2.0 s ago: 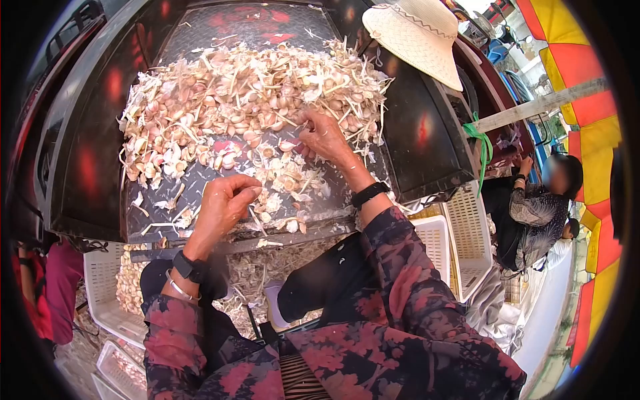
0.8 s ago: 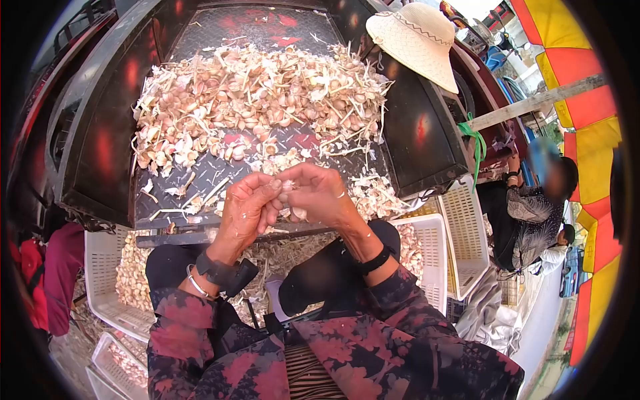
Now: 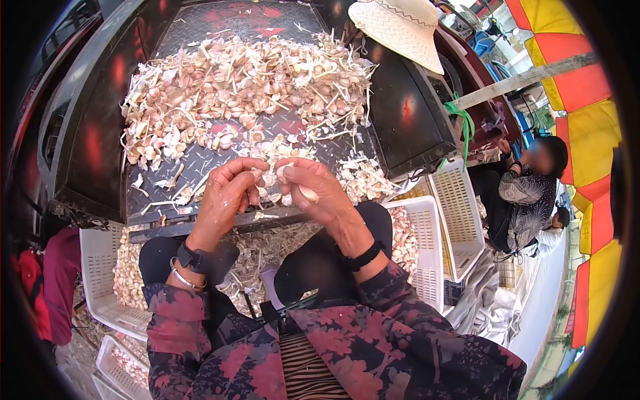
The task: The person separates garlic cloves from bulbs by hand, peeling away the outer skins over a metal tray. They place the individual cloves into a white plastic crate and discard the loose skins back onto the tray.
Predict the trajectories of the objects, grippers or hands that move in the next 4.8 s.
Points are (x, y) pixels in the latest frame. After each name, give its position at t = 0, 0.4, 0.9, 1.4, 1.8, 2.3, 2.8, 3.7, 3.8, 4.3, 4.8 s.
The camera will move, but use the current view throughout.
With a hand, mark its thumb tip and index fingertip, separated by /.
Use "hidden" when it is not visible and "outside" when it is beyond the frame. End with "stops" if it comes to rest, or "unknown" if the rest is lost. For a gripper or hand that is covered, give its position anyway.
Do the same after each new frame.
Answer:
garlic clove cluster: (284, 175) (309, 201) (380, 218) hidden hidden hidden hidden hidden hidden hidden hidden
garlic clove cluster: hidden hidden hidden hidden hidden (230, 137) (240, 163) (241, 159) (240, 162) (241, 166) (249, 162)
left hand: (258, 171)/(267, 170) (300, 206)/(309, 199) (369, 211)/(369, 217) (406, 247)/(414, 246) (288, 232)/(287, 228) (240, 180)/(243, 176) (233, 161)/(239, 158) (229, 163)/(238, 157) (231, 163)/(237, 150) (240, 170)/(241, 168) (224, 160)/(228, 152)
right hand: (289, 168)/(275, 163) (312, 202)/(309, 196) (382, 224)/(381, 221) (432, 248)/(435, 242) (275, 148)/(272, 140) (231, 148)/(228, 140) (237, 170)/(229, 152) (248, 155)/(239, 150) (250, 157)/(242, 154) (252, 159)/(245, 162) (265, 153)/(250, 160)

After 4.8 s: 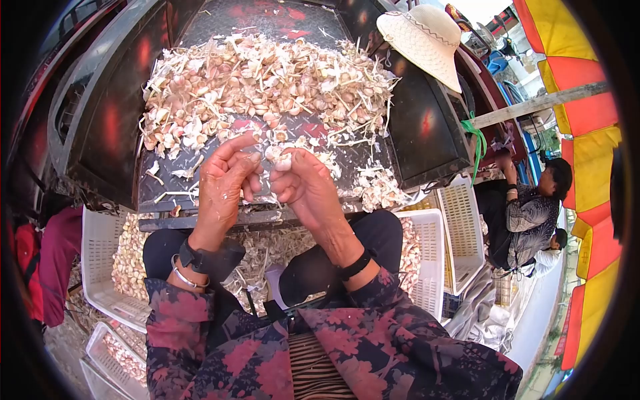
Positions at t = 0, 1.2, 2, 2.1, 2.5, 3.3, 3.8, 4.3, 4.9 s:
garlic clove cluster: (282, 160) hidden (320, 228) (320, 212) (323, 193) hidden hidden hidden hidden
left hand: (259, 156)/(262, 148) (286, 357)/(306, 352) (309, 238)/(304, 210) (302, 224)/(299, 199) (309, 197)/(310, 186) (314, 224)/(312, 216) (256, 192)/(254, 188) (260, 186)/(256, 183) (266, 166)/(269, 150)
right hand: (299, 153)/(283, 158) (409, 311)/(386, 323) (321, 245)/(318, 195) (330, 220)/(319, 192) (337, 189)/(318, 184) (419, 249)/(426, 241) (265, 155)/(269, 142) (294, 121)/(291, 117) (291, 143)/(288, 140)

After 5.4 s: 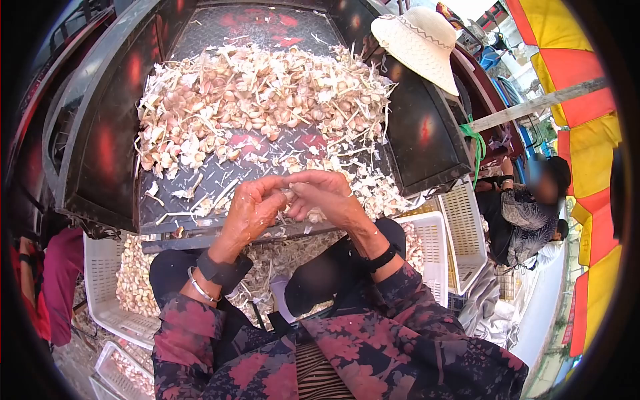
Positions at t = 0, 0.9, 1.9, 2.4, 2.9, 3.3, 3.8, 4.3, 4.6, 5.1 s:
garlic clove: hidden hidden hidden hidden hidden hidden (260, 157) (301, 236) (303, 244) (308, 257)
left hand: (285, 196)/(291, 189) (262, 177)/(270, 172) (266, 174)/(271, 172) (252, 168)/(257, 166) (248, 180)/(249, 173) (247, 181)/(247, 178) (247, 170)/(251, 154) (293, 249)/(286, 215) (338, 387)/(359, 382) (358, 386)/(372, 392)
right hand: (296, 188)/(284, 183) (297, 131)/(300, 120) (276, 167)/(272, 167) (298, 160)/(290, 162) (413, 231)/(415, 227) (290, 133)/(288, 124) (265, 158)/(258, 152) (309, 237)/(299, 212) (428, 372)/(400, 372) (423, 345)/(386, 356)

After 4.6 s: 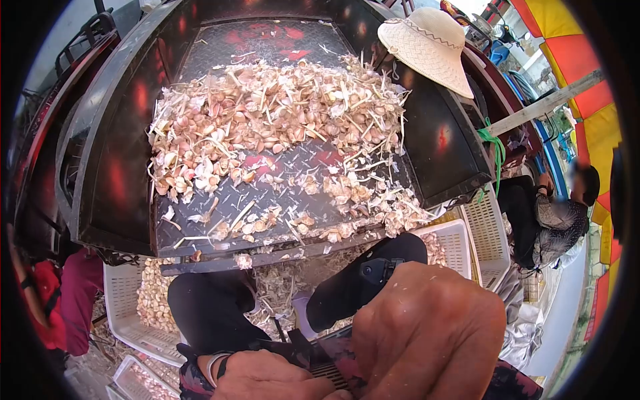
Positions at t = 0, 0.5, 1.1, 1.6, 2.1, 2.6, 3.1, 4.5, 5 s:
garlic clove: (312, 285) (316, 298) (322, 314) (323, 262) hidden hidden hidden hidden hidden
garlic clove: hidden hidden hidden hidden hidden hidden (295, 215) hidden (420, 331)
left hand: outside outside (323, 313)/(315, 297) (314, 276)/(310, 259) (257, 216)/(260, 193) (259, 175)/(262, 159) (301, 217)/(288, 167) outside (373, 339)/(394, 317)
right hand: outside (425, 392)/(388, 399) (339, 337)/(334, 303) (327, 285)/(315, 251) (444, 248)/(449, 236) (376, 230)/(373, 212) (308, 206)/(291, 183) outside (429, 323)/(436, 311)

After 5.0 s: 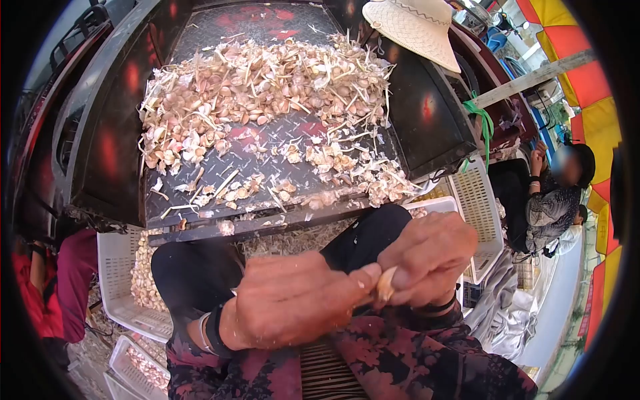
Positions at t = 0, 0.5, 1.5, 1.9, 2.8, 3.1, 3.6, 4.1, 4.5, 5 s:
pale garlic clove: hidden hidden (245, 147) (241, 150) (233, 177) (231, 185) (206, 168) (203, 166) stops
yellowish garlic clove: hidden hidden hidden hidden hidden hidden (265, 127) (239, 144) (203, 150) (207, 152)
left hand: (336, 292)/(354, 264) (238, 181)/(237, 156) (246, 162)/(247, 151) (239, 160)/(240, 152) (243, 317)/(245, 308) (223, 161)/(239, 170) (203, 148)/(213, 156) (238, 151)/(243, 142) (198, 140)/(204, 143) (197, 145)/(208, 138)
right hand: (396, 274)/(402, 261) (403, 181)/(400, 176) (246, 146)/(244, 140) (248, 146)/(239, 142) (247, 273)/(235, 267) (250, 149)/(248, 140) (263, 129)/(261, 123) (245, 150)/(236, 126) (268, 122)/(266, 110) (251, 143)/(253, 142)

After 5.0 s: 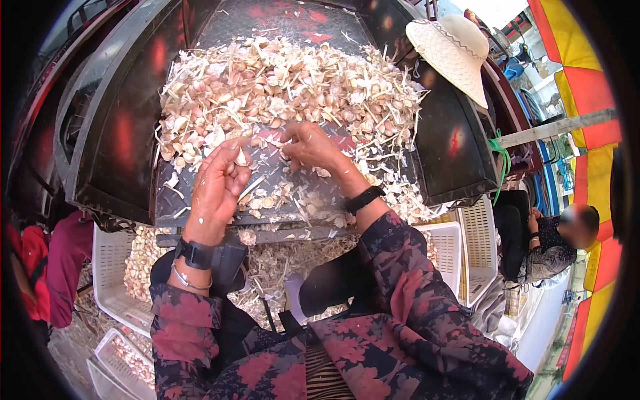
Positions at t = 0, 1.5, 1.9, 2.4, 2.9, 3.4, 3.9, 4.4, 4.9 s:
pale garlic clove: (231, 168) hidden (384, 291) hidden hidden hidden hidden hidden hidden
yellowish garlic clove: (241, 157) (290, 184) (420, 270) (462, 283) (488, 289) (505, 293) (484, 287) hidden hidden
garlic clove: (285, 149) (495, 361) hidden hidden hidden hidden hidden hidden hidden
left hand: (232, 147)/(243, 141) (291, 195)/(296, 170) (418, 285)/(416, 257) outside (487, 390)/(509, 385) (496, 311)/(503, 288) (476, 278)/(475, 285) (474, 281)/(469, 284) (459, 261)/(448, 272)
right hand: (284, 151)/(285, 150) (518, 336)/(495, 342) (439, 275)/(423, 255) (532, 388)/(524, 386) (535, 380)/(526, 377) (499, 304)/(510, 290) (484, 290)/(486, 283) (477, 277)/(478, 274) (469, 254)/(465, 256)

